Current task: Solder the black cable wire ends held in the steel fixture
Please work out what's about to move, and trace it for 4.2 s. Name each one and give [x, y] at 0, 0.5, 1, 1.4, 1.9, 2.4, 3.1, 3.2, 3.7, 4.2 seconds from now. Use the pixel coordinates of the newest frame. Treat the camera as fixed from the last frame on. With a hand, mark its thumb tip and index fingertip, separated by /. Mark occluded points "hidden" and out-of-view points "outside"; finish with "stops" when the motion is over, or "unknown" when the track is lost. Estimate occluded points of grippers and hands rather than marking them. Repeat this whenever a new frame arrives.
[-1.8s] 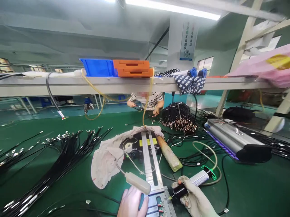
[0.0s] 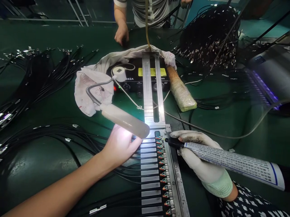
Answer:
black dispensing syringe with white label: [227, 160] [228, 162] [229, 161] [229, 160] [235, 171] [235, 171] [235, 172] [234, 171] [233, 169] [237, 172]
right hand: [180, 146]/[180, 142] [181, 148]/[181, 143] [181, 147]/[181, 143] [181, 147]/[181, 141] [184, 154]/[182, 147] [183, 154]/[182, 148] [183, 154]/[183, 149] [182, 153]/[182, 148] [182, 152]/[182, 146] [185, 155]/[185, 151]

